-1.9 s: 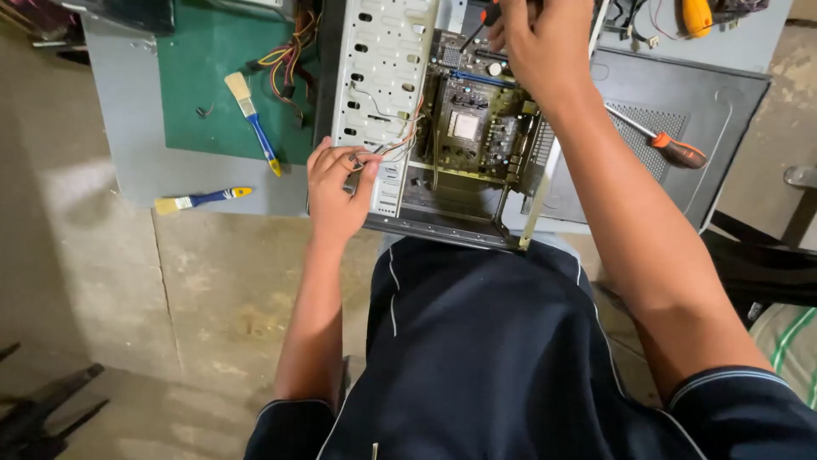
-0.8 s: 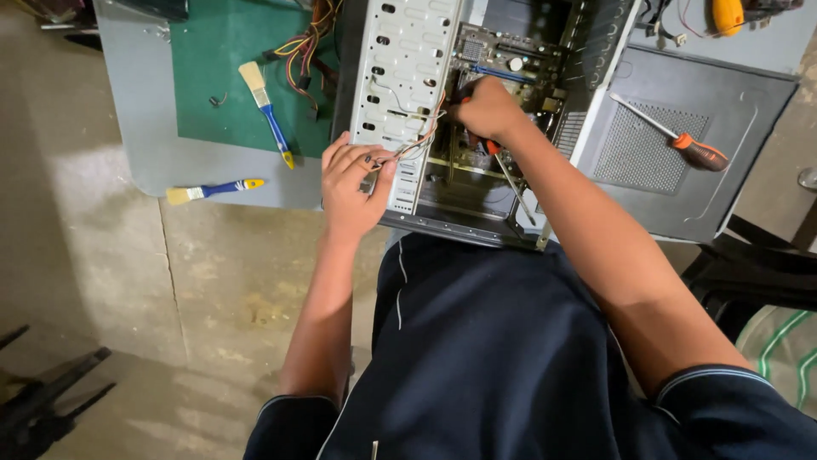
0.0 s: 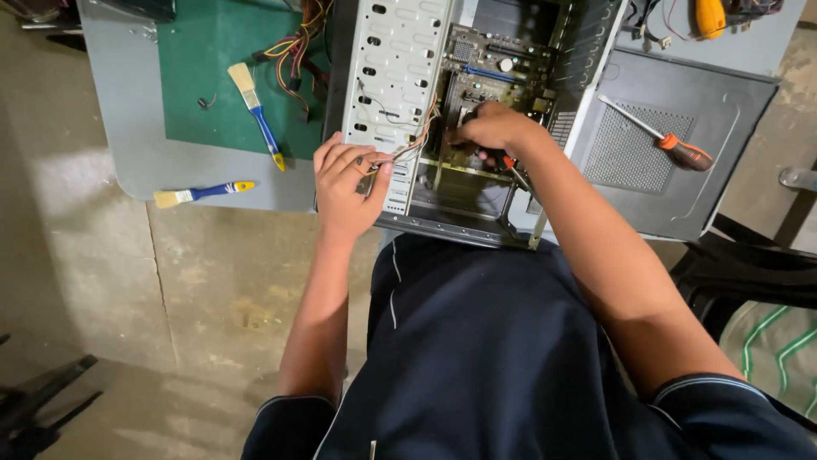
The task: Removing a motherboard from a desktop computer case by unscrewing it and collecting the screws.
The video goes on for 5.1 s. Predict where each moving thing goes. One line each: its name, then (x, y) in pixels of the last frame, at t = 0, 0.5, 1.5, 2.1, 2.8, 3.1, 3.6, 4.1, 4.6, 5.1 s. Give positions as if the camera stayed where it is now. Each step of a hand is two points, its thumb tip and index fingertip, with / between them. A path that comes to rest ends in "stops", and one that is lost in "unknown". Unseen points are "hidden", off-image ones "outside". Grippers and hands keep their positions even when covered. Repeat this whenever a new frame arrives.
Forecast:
black and orange screwdriver: (508, 162) (504, 158) (494, 148) (533, 163) (619, 125) (512, 35) (485, 34) (490, 34) (500, 26) (498, 25)
bundle of thin multicolored case wires: (416, 143) (417, 143) (422, 152) (421, 159) (424, 154) stops
left hand: (388, 161)/(389, 158) (389, 161)/(388, 158) (414, 166)/(398, 140) (415, 171)/(423, 164) (416, 162)/(425, 161) (404, 161)/(420, 167) (394, 161)/(411, 164) stops
right hand: (455, 146)/(470, 150) (457, 156)/(463, 161) (428, 132)/(437, 138) (497, 145)/(495, 159) (605, 109)/(627, 115) (500, 18)/(525, 18) (483, 7)/(508, 8) (489, 4)/(516, 9) outside outside

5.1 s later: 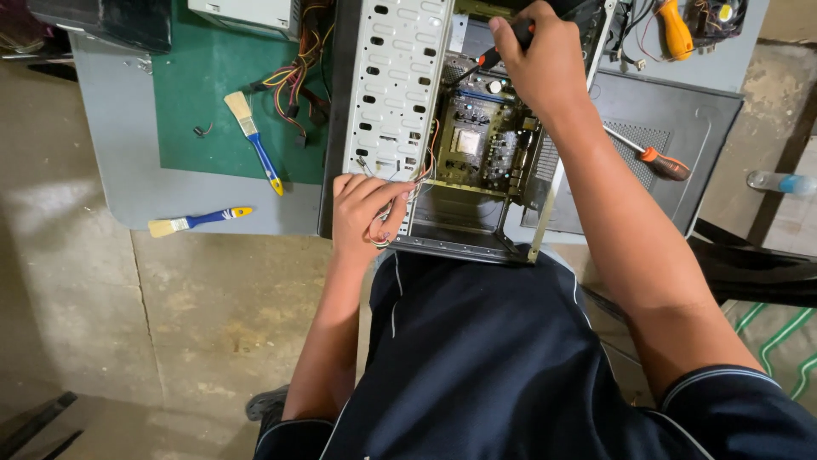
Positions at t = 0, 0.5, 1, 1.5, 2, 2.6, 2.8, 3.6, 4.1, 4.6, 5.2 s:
black and orange screwdriver: (488, 57) (488, 57) (495, 48) (501, 36) (472, 45) hidden hidden (498, 51) (490, 68) (481, 65) (476, 64)
bundle of thin multicolored case wires: (420, 178) (421, 179) (420, 177) (421, 177) (421, 176) (422, 178) (422, 177) (458, 142) stops
left hand: (400, 187)/(412, 190) (401, 188)/(412, 190) (402, 187)/(412, 190) (399, 186)/(410, 189) (401, 187)/(415, 188) (408, 188)/(417, 189) (407, 187)/(417, 188) (391, 94)/(422, 58) (460, 82)/(480, 66) (459, 67)/(474, 59) (460, 67)/(469, 63)
right hand: (497, 24)/(516, 30) (493, 22)/(513, 33) (505, 2)/(514, 31) outside (443, 52)/(491, 40) (443, 51)/(500, 58) (477, 71)/(458, 77) (484, 63)/(509, 57) (491, 71)/(507, 66) (464, 70)/(492, 58) (470, 69)/(495, 62)

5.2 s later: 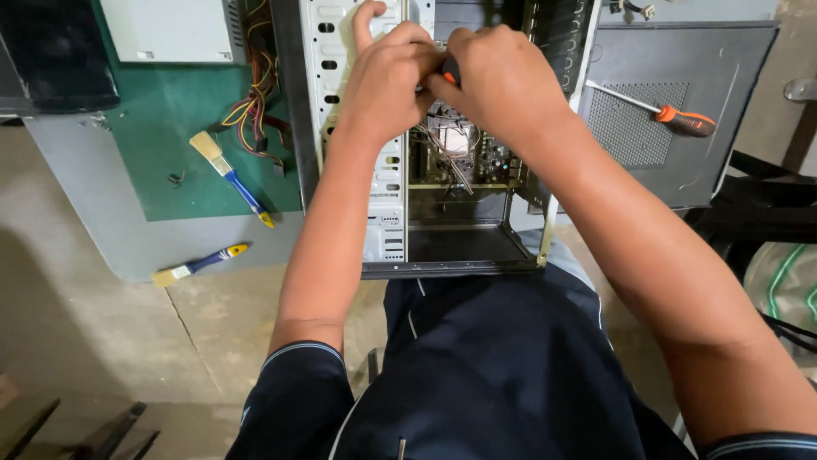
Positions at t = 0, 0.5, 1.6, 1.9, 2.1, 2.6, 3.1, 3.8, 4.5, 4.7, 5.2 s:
black and orange screwdriver: (449, 72) (447, 73) (467, 64) (459, 65) (458, 65) (460, 65) (451, 69) (437, 76) (435, 88) (435, 90) (433, 96)
left hand: (431, 78)/(440, 74) (425, 74)/(437, 77) (447, 77)/(461, 57) (441, 76)/(448, 59) (443, 78)/(450, 58) (443, 77)/(448, 68) (421, 80)/(426, 94) (426, 89)/(420, 92) (430, 86)/(429, 90) (434, 84)/(430, 91) (446, 91)/(428, 91)
right hand: (444, 79)/(471, 65) (441, 76)/(469, 66) (444, 70)/(482, 62) (447, 67)/(479, 65) (446, 63)/(480, 65) (448, 66)/(479, 66) (430, 89)/(450, 54) (417, 89)/(465, 65) (410, 103)/(434, 76) (479, 103)/(435, 89) (480, 121)/(424, 77)

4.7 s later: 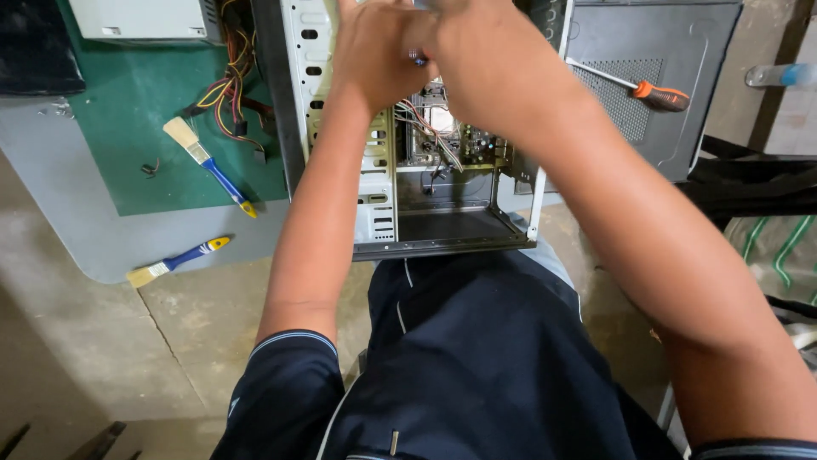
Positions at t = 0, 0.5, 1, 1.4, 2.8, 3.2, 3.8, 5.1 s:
black and orange screwdriver: (424, 53) (422, 60) (424, 52) (423, 44) hidden (650, 186) (528, 221) (493, 205)
left hand: (421, 54)/(417, 61) (433, 63)/(415, 63) (423, 55)/(421, 49) (423, 49)/(416, 55) (407, 174)/(419, 166) (208, 211)/(212, 203) (382, 207)/(383, 203) (382, 209)/(384, 202)
right hand: (469, 65)/(424, 53) (470, 86)/(412, 40) (443, 85)/(434, 45) (469, 84)/(437, 24) unknown

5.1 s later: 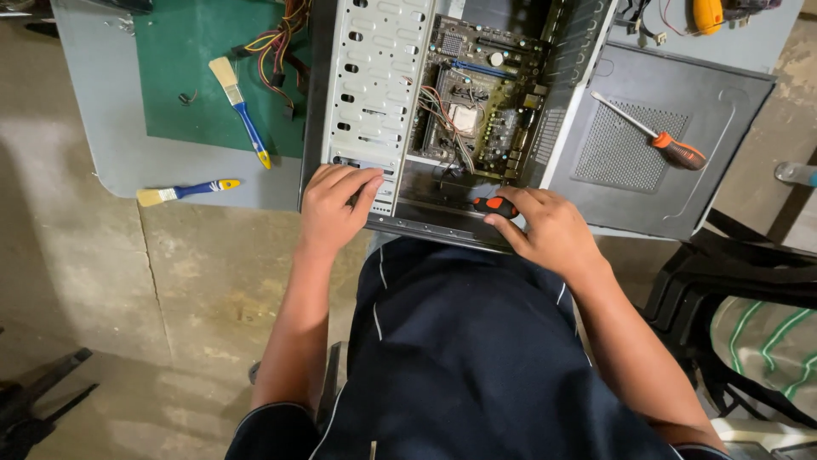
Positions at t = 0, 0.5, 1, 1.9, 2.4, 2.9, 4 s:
black and orange screwdriver: (485, 204) (499, 200) (569, 252) (572, 219) (439, 229) (422, 230) (429, 229)
small metal screw: hidden hidden (444, 227) (228, 191) (180, 110) (134, 34) hidden
left hand: (379, 175)/(383, 171) (383, 178)/(385, 171) (460, 226)/(445, 184) (221, 193)/(226, 190) (141, 63)/(131, 63) (136, 37)/(140, 43) (108, 88)/(116, 83)
right hand: (489, 215)/(496, 192) (509, 215)/(517, 189) (621, 294)/(642, 243) (620, 167)/(571, 192) (468, 174)/(445, 206) (437, 167)/(422, 190) (442, 163)/(425, 188)

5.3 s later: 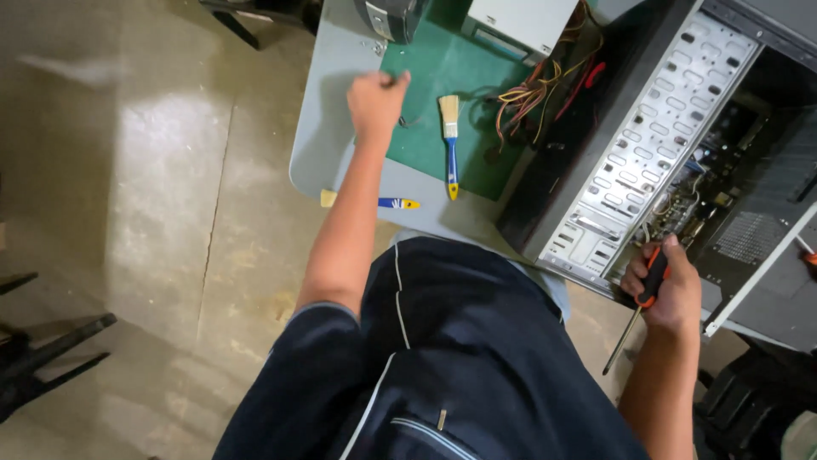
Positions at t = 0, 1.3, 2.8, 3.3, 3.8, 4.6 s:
left hand: (408, 78)/(388, 98) (365, 67)/(359, 64) (381, 69)/(380, 62) (382, 63)/(382, 62) (368, 80)/(373, 76) (368, 69)/(369, 66)

